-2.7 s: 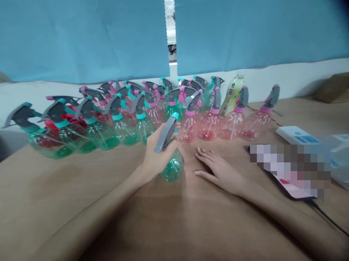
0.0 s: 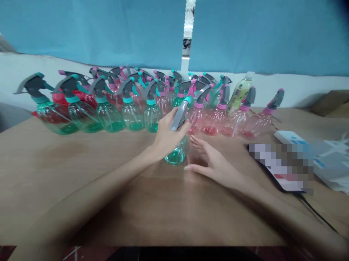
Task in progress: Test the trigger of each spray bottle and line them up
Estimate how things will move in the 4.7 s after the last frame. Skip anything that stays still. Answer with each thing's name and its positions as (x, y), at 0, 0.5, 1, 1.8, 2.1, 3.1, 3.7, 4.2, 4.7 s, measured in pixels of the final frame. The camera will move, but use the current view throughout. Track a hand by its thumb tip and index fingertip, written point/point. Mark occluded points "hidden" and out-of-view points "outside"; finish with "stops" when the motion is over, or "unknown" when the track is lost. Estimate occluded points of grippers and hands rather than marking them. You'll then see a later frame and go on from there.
green spray bottle: (178, 137) (175, 140) (177, 122) (173, 113) (172, 112) (175, 105) stops
pink spray bottle: (197, 114) (197, 114) (197, 114) (197, 114) (197, 114) (196, 112) (199, 125) (186, 141) (178, 141)
left hand: (186, 122)/(190, 112) (187, 134)/(178, 113) (161, 144)/(160, 137) (159, 147)/(161, 141) (158, 147)/(161, 142) (192, 122)/(192, 115) (202, 124)/(194, 108) (197, 124)/(197, 115) (183, 126)/(190, 113)
right hand: (188, 168)/(191, 136) (170, 161)/(179, 133) (173, 138)/(183, 116) (173, 127)/(179, 107) (171, 126)/(179, 106) (191, 117)/(200, 105) (196, 132)/(203, 122) (178, 159)/(183, 136) (194, 162)/(192, 146)

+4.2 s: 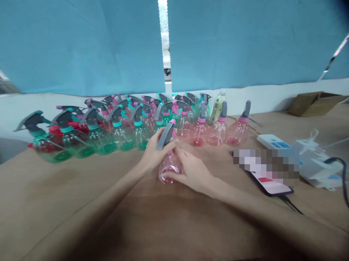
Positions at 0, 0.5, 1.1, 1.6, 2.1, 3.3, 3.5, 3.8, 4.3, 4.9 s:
pink spray bottle: (170, 157) (163, 158) stops
left hand: (177, 141)/(177, 133) (166, 143)/(171, 132) (166, 145)/(171, 140) (167, 145)/(169, 143) (168, 145)/(173, 138) (167, 145)/(171, 141) (167, 144)/(171, 140) (167, 145)/(171, 141) stops
right hand: (163, 176)/(169, 152) (183, 176)/(182, 160) stops

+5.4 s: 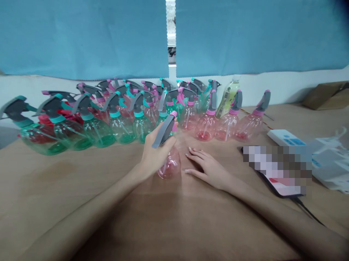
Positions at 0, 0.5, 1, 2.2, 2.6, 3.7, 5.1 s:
left hand: (173, 138)/(177, 123) (173, 137)/(177, 123) (173, 137)/(177, 124) (173, 137)/(179, 124) (173, 140)/(176, 138) (175, 141)/(180, 129) (175, 141)/(178, 132)

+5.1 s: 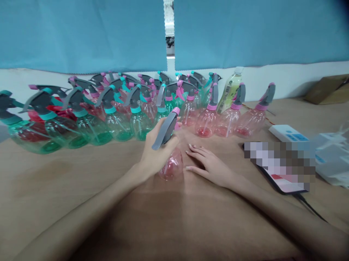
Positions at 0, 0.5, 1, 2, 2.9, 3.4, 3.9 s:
left hand: (174, 138)/(178, 128) (175, 138)/(176, 129) (174, 139)/(178, 129) (174, 140)/(172, 138) (174, 140)/(173, 139) (174, 140)/(177, 139) (177, 138)/(181, 128)

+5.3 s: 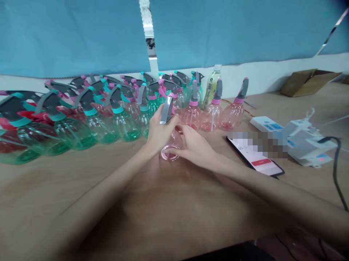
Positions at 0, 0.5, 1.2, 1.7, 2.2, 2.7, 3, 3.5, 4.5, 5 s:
pink spray bottle: (170, 133) (170, 123) (169, 115) stops
pink spray bottle: (193, 111) (193, 111) (193, 111) (193, 111) (193, 111) (193, 111) (193, 110) (192, 122) (147, 157) (144, 155)
left hand: (176, 116)/(176, 108) (181, 109)/(175, 101) (165, 156)/(168, 148) (170, 163)/(173, 162) (169, 163)/(173, 163) (167, 158)/(171, 159) (166, 157)/(170, 159) (165, 153)/(166, 152) (158, 145)/(158, 125) (150, 144)/(155, 130)
right hand: (165, 150)/(172, 129) (166, 135)/(172, 121) (166, 125)/(173, 113) (166, 125)/(172, 111) (195, 116)/(197, 112) unknown

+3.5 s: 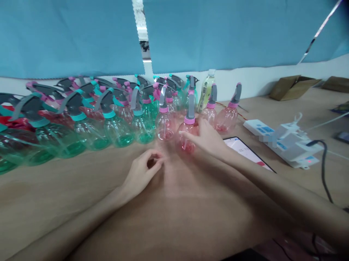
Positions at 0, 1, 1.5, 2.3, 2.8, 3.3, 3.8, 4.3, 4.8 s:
pink spray bottle: (189, 128) (143, 167) (139, 165) (138, 163) (138, 166) (138, 165) stops
left hand: (162, 160)/(162, 159) (154, 154)/(154, 133) (145, 152)/(150, 137) (144, 155)/(144, 147) (142, 154)/(137, 160) unknown
right hand: (182, 132)/(190, 124) (138, 218)/(145, 162) (176, 175)/(174, 154) (177, 170)/(174, 154) stops

